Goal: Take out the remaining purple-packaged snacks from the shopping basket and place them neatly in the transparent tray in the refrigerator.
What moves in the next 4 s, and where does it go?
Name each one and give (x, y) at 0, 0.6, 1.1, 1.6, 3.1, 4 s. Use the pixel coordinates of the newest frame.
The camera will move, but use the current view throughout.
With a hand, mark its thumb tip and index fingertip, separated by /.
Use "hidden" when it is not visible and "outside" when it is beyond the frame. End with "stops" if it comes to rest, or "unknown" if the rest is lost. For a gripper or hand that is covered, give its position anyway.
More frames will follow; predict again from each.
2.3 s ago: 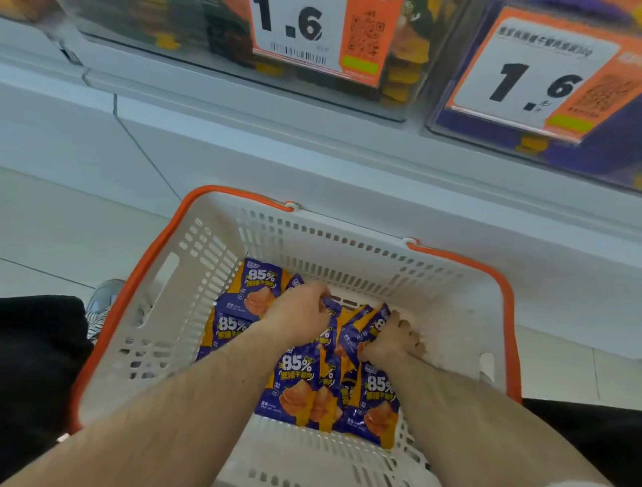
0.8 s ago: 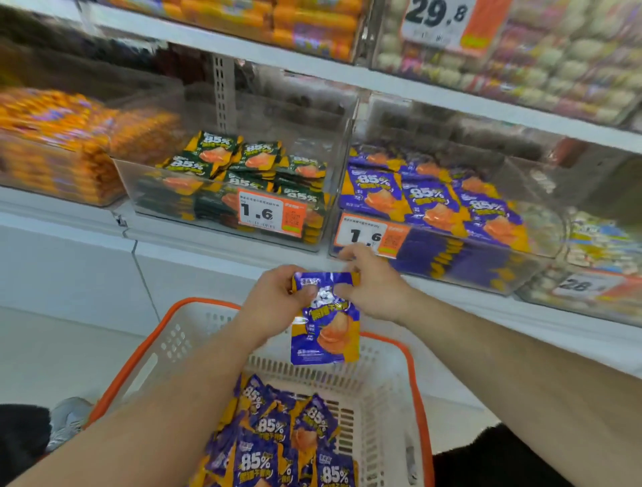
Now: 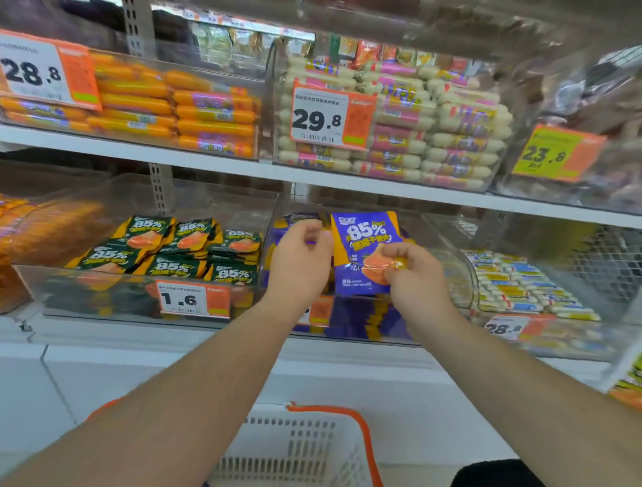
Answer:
purple snack packet: (365, 253) (393, 231) (385, 233) (382, 240) stops
purple snack packet: hidden hidden hidden hidden outside (267, 411)
left hand: (324, 231)/(321, 225) (343, 258)/(319, 228) (343, 258)/(320, 230) (338, 257)/(326, 232) outside (251, 385)/(261, 375)
right hand: (383, 270)/(379, 250) (407, 224)/(403, 230) (389, 243)/(400, 239) (386, 230)/(384, 226) outside (259, 367)/(269, 355)

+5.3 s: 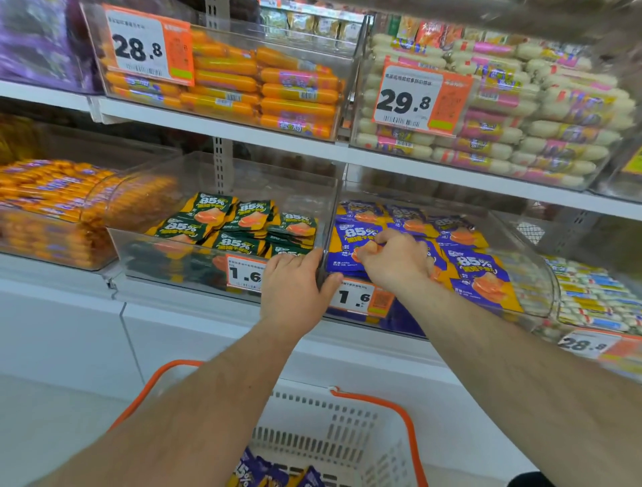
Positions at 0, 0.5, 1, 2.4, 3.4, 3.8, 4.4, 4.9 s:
purple snack packet: hidden hidden outside (298, 386) (429, 246) (414, 254) (422, 259) (422, 259)
left hand: (340, 271)/(321, 254) (316, 320)/(303, 287) (246, 466)/(248, 445) (283, 389)/(287, 379) (366, 299)/(376, 265) (360, 307)/(372, 264) (288, 376)/(295, 359) (242, 454)/(251, 442)
right hand: (364, 241)/(377, 236) (328, 279)/(329, 276) outside (321, 349)/(321, 340) (440, 246)/(449, 233) (432, 253)/(435, 254) (319, 344)/(313, 349) outside

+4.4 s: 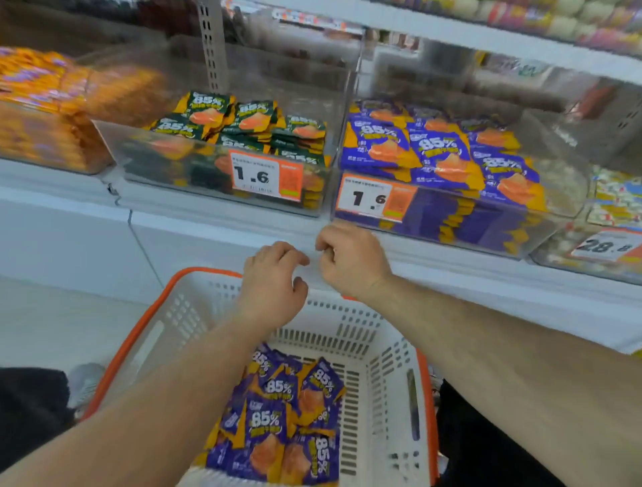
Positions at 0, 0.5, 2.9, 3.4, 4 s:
purple snack packet: (264, 439) (264, 439) (511, 169) (501, 172) (510, 177)
left hand: (299, 278)/(305, 264) (259, 347)/(266, 339) (433, 216)/(440, 163) (431, 209)/(431, 160) (301, 303)/(304, 279)
right hand: (329, 247)/(323, 253) (287, 396)/(286, 396) (519, 172)/(514, 173) (523, 171)/(527, 170) (316, 297)/(310, 293)

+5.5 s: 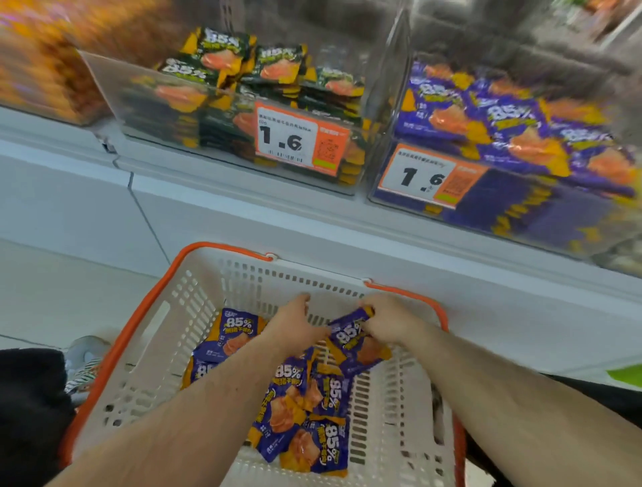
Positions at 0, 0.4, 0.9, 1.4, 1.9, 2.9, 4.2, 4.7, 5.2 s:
purple snack packet: (356, 341) (384, 262) (525, 77) (445, 45) (430, 49) (440, 66) stops
purple snack packet: (329, 394) (329, 394) (329, 394) (329, 394) (329, 394) (329, 394) (324, 340) (347, 245) (502, 85)
left hand: (331, 325)/(312, 291) (361, 254)/(367, 238) (399, 42)/(399, 41) (416, 63)/(414, 23) (417, 61)/(412, 21) (279, 316)/(285, 319) (293, 325)/(286, 336) (333, 234)/(337, 218) (447, 56)/(400, 6)
right hand: (368, 324)/(360, 324) (401, 237)/(412, 209) (491, 114)/(505, 95) (464, 45)/(458, 46) (420, 60)/(437, 75) (324, 313)/(327, 322) (335, 316)/(327, 315) (380, 235)/(358, 221) (513, 123)/(532, 66)

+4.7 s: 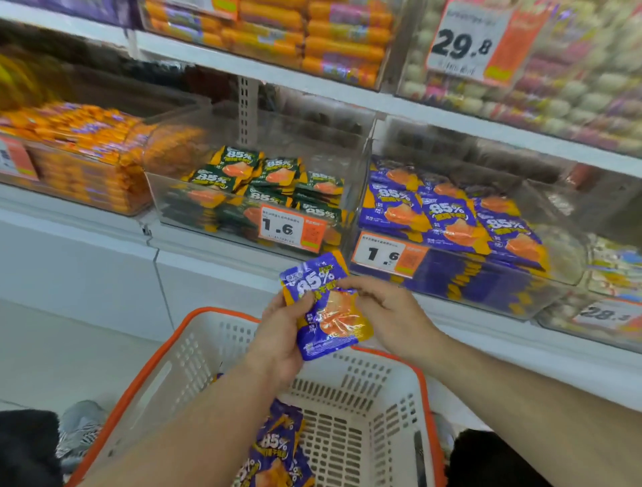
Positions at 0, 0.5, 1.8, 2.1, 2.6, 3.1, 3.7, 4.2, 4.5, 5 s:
purple snack packet: (323, 304) (420, 198) (444, 181) stops
purple snack packet: (277, 442) (277, 442) (277, 442) (277, 442) (277, 442) (276, 441) (309, 397) (363, 276) (424, 233) (516, 182)
left hand: (316, 297)/(320, 285) (386, 179)/(356, 151) (392, 184)/(378, 159) (347, 242)/(360, 216) (270, 374)/(272, 366) (258, 394)/(263, 386) (293, 384)/(268, 367) (352, 287)/(357, 272) (408, 227)/(400, 217) (426, 208)/(394, 189)
right hand: (350, 298)/(333, 287) (440, 218)/(447, 183) (447, 157)/(439, 164) (363, 217)/(354, 217) (310, 404)/(312, 411) (289, 458)/(297, 456) (324, 372)/(323, 378) (377, 269)/(396, 257) (444, 253)/(450, 225) (538, 191)/(539, 183)

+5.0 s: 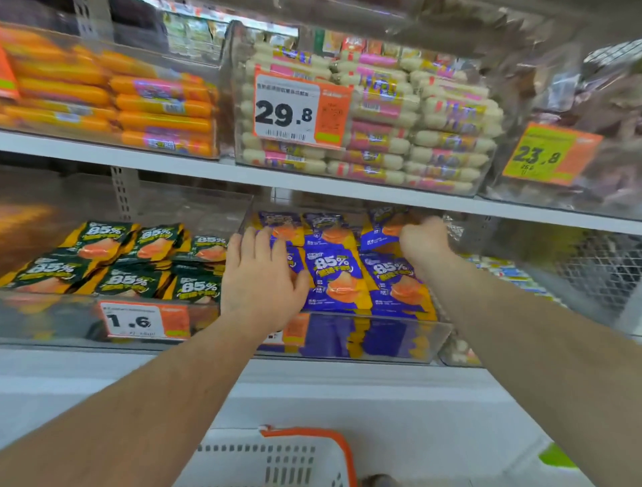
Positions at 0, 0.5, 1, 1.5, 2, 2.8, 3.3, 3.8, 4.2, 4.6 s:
purple snack packet: (386, 229) (372, 237) (370, 235) (377, 244) stops
purple snack packet: outside outside outside outside outside outside outside (193, 398) (290, 256) (268, 261)
left hand: (301, 270)/(272, 252) (301, 266)/(271, 244) (303, 265)/(277, 243) (270, 312)/(266, 282) outside/(168, 486) outside outside (189, 407)/(170, 388) (226, 289)/(200, 245) (249, 298)/(225, 248)
right hand: (409, 233)/(406, 226) (378, 240)/(388, 247) (379, 239)/(395, 243) (283, 256)/(282, 266) outside outside outside (224, 386)/(234, 366) (314, 266)/(312, 242) (288, 252)/(295, 244)

